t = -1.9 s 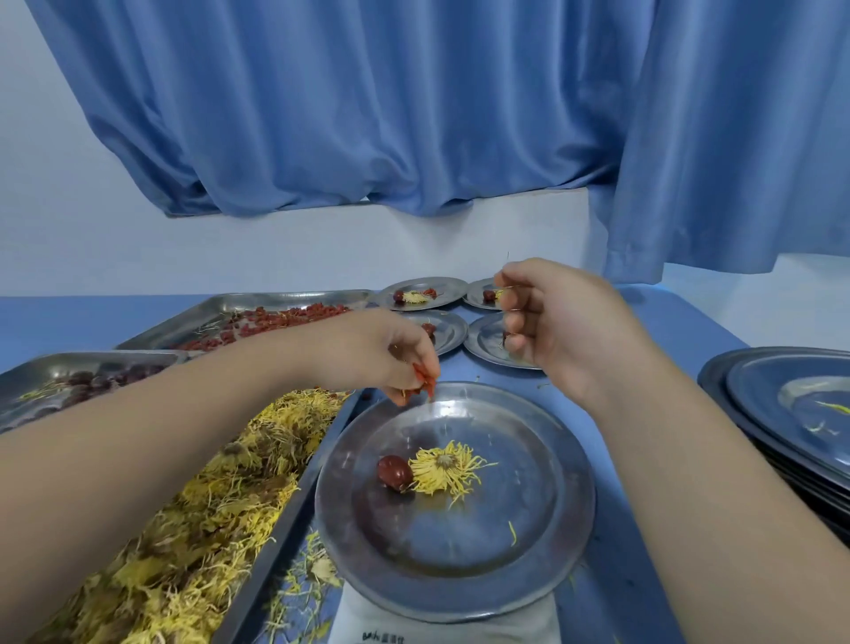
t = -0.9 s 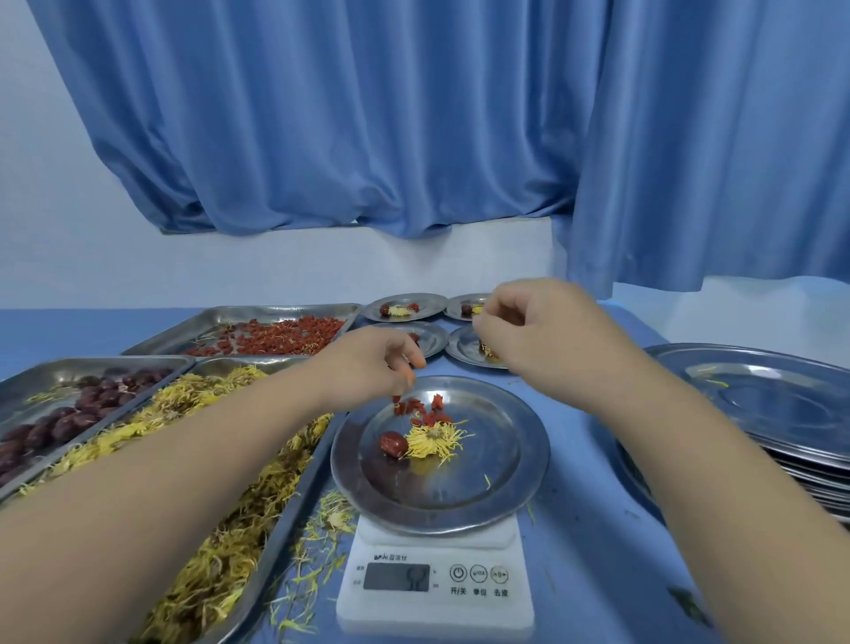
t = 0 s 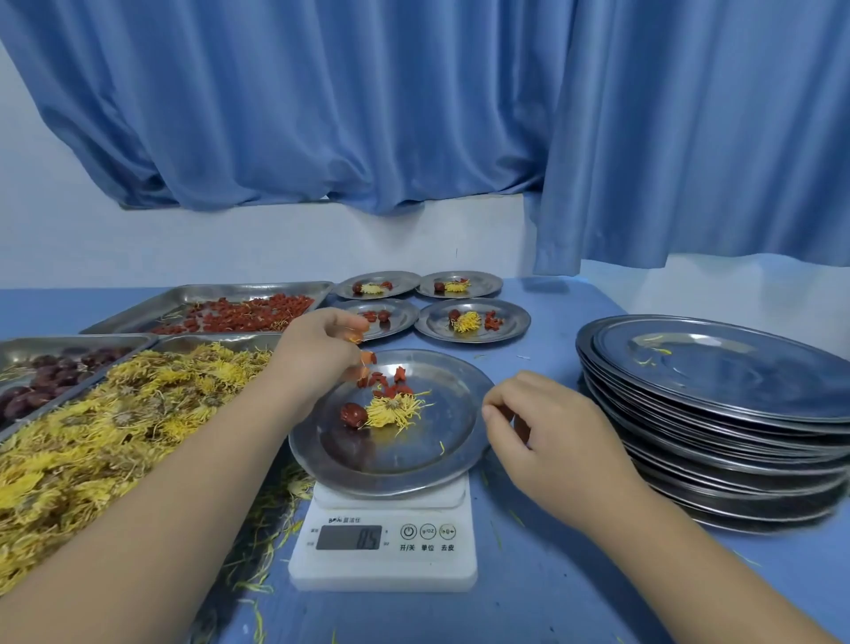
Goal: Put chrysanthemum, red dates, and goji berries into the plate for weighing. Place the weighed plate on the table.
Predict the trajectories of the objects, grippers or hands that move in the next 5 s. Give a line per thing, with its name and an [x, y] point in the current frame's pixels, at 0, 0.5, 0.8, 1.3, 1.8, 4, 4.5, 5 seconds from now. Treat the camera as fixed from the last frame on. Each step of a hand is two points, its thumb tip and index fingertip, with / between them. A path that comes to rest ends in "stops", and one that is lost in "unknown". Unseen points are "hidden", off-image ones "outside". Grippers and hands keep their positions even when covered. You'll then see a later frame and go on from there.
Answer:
round steel plate: [392, 422] [392, 422] [392, 422] [392, 422] [398, 412] hidden [543, 284] [535, 283]
left hand: [354, 356]/[367, 327] [353, 355]/[369, 329] [362, 347]/[369, 326] [311, 363]/[322, 350] [318, 350]/[331, 342] [260, 245]/[314, 240] [256, 251]/[312, 237] [271, 246]/[322, 235]
right hand: [485, 408]/[489, 422] [487, 410]/[488, 426] [487, 412]/[490, 430] [487, 407]/[506, 426] [487, 424]/[489, 417] unknown

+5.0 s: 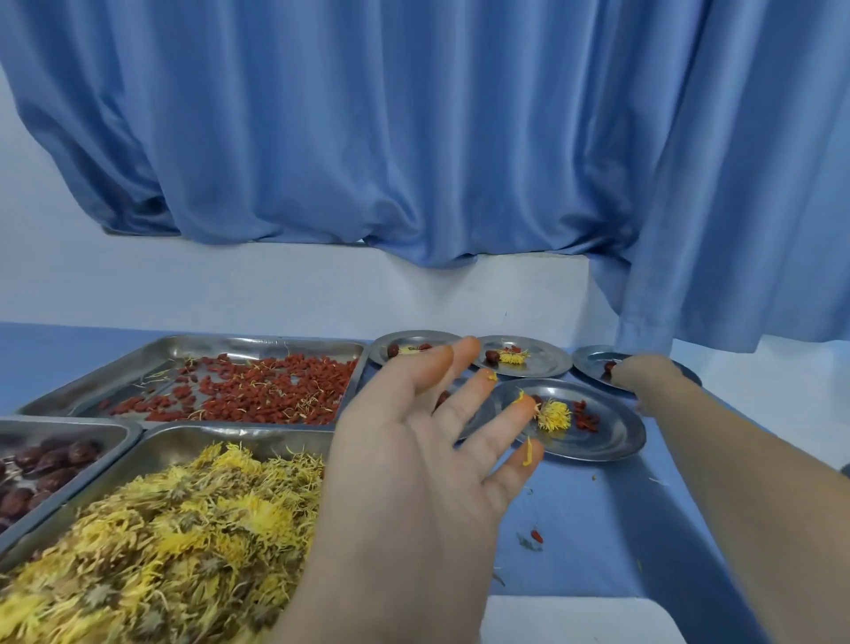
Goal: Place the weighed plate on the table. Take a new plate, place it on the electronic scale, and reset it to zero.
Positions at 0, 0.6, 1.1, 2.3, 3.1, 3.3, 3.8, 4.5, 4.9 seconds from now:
round steel plate: outside outside outside outside [824, 625] outside outside outside outside
left hand: [462, 372]/[504, 336] [694, 377]/[708, 355] [565, 598]/[612, 559] outside/[519, 620] [380, 642]/[445, 618] [335, 641]/[390, 612] [326, 636]/[380, 594] [331, 643]/[394, 613] outside/[436, 623]
right hand: [622, 364]/[628, 367] [759, 408]/[754, 421] outside outside outside outside outside unknown

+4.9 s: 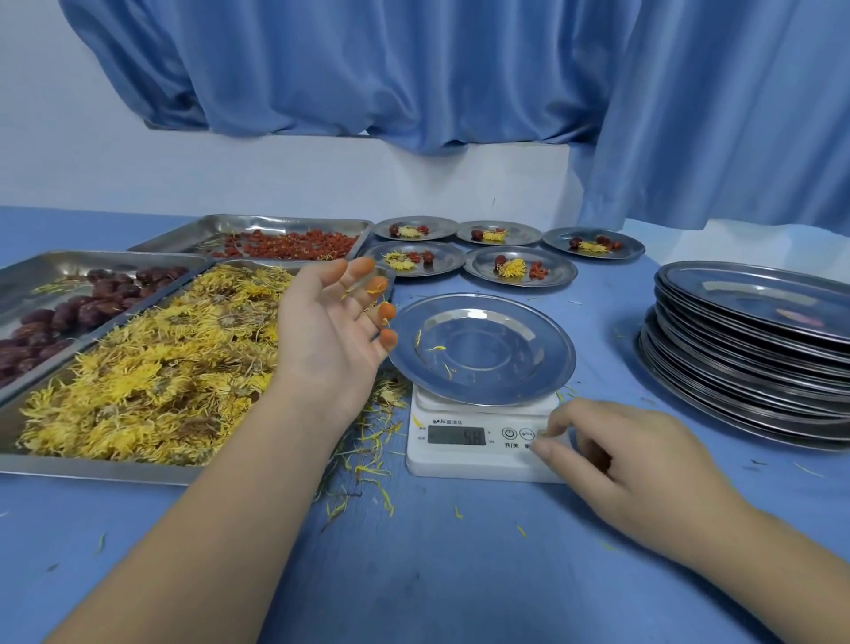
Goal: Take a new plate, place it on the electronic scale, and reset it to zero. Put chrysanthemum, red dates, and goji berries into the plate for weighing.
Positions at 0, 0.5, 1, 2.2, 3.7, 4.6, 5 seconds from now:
dried yellow chrysanthemum clump: hidden hidden hidden [234, 255] [324, 353] [465, 340] [472, 338]
left hand: [350, 268]/[379, 266] [412, 279]/[428, 273] [326, 217]/[335, 215] [238, 215]/[267, 209] [303, 325]/[326, 329] [463, 302]/[472, 307] [368, 279]/[385, 286]
right hand: [538, 445]/[558, 454] [505, 413]/[536, 443] [503, 408]/[552, 436] [501, 404]/[546, 428] [503, 403]/[552, 433] [519, 382]/[558, 417] [493, 397]/[525, 439]

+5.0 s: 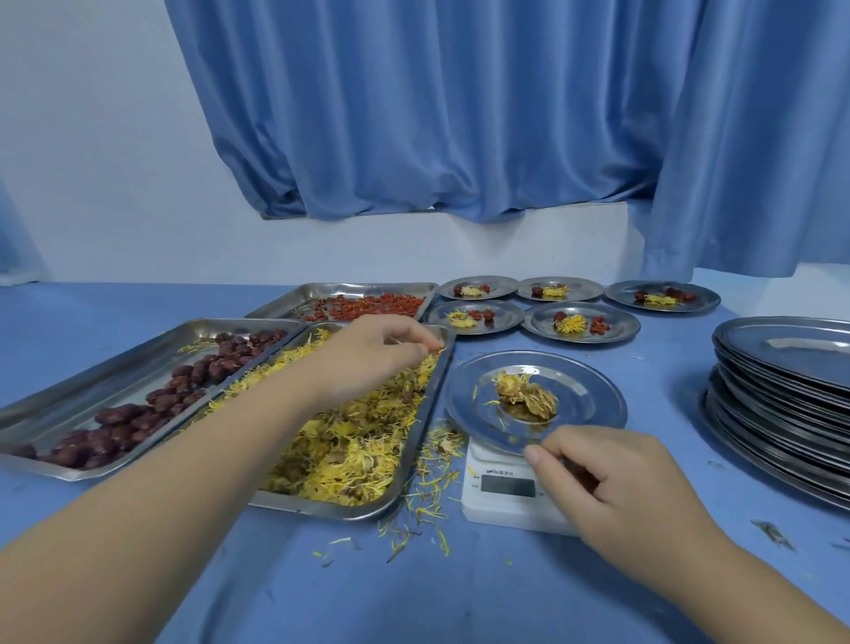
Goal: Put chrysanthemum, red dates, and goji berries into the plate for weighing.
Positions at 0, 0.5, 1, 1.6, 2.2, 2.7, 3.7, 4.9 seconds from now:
dried red date: hidden hidden hidden [380, 346] [490, 407] stops
left hand: [430, 343]/[444, 349] [203, 341]/[209, 356] [200, 395]/[208, 391] [384, 333]/[400, 331] [473, 354]/[487, 348] [389, 288]/[381, 292] [393, 319]/[412, 323] [391, 310]/[396, 308]
right hand: [534, 448]/[566, 490] [410, 433]/[412, 457] [413, 429]/[413, 451] [534, 356]/[523, 380] [558, 272]/[549, 296] [529, 292]/[528, 307] [535, 296]/[537, 312] [536, 293]/[542, 310]

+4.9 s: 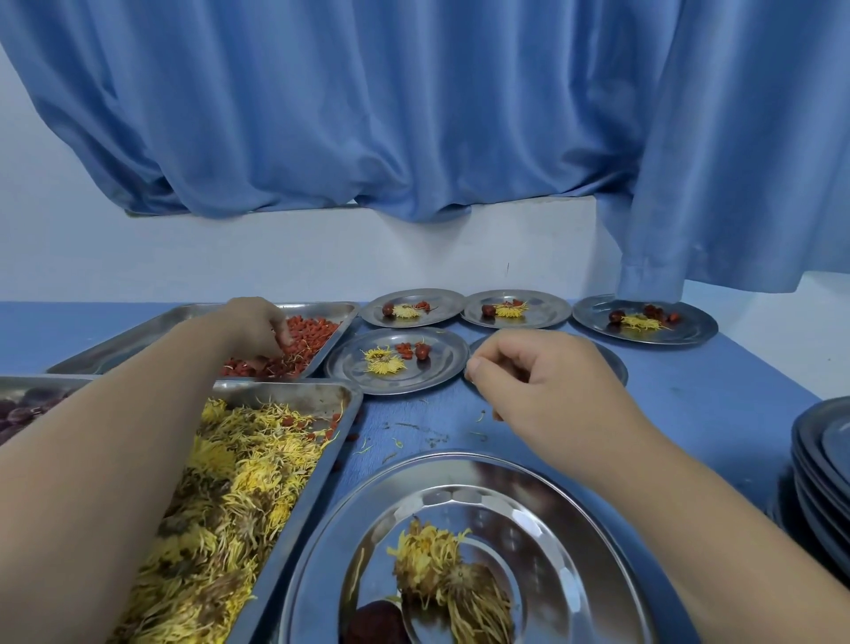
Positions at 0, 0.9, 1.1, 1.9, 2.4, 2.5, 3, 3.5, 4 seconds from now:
pinch of red goji berries: hidden [464, 454] [487, 480] [494, 534] stops
left hand: [273, 353]/[280, 350] [452, 464]/[480, 462] [465, 481]/[515, 485] [477, 489]/[519, 464] [497, 458]/[517, 472] [488, 466]/[514, 464] [467, 495]/[478, 463] [472, 478]/[491, 484] [430, 459]/[475, 456]
right hand: [472, 357]/[481, 390] [515, 284]/[508, 316] [518, 279]/[509, 310] [527, 273]/[521, 307] [540, 266]/[530, 299] [540, 264]/[530, 296] [532, 281]/[526, 311] [527, 282]/[525, 316] [504, 326]/[518, 363]

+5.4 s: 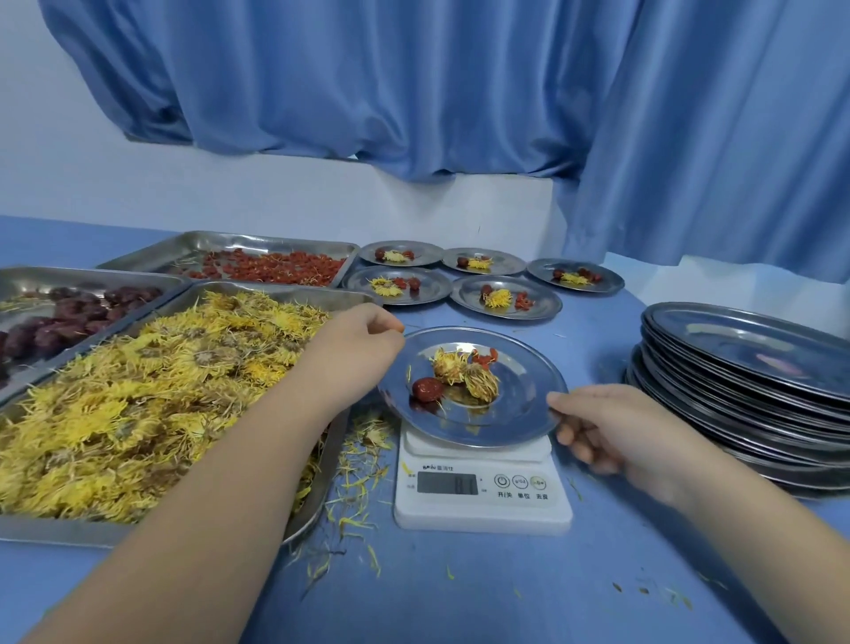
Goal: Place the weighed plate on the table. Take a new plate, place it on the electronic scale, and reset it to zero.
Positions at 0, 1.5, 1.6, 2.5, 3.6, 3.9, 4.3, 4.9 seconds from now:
round steel plate: [471, 386] hidden [608, 311] stops
steel plate with red sticker: [757, 348] [757, 348] [757, 348] [757, 348] [745, 335] [720, 315] [522, 385] [489, 397]
left hand: [397, 326]/[409, 323] [372, 272]/[394, 264] [372, 272]/[395, 265] [425, 318]/[445, 322] [417, 327]/[440, 334] [416, 324]/[438, 329] [374, 302]/[389, 286] [379, 305]/[394, 289]

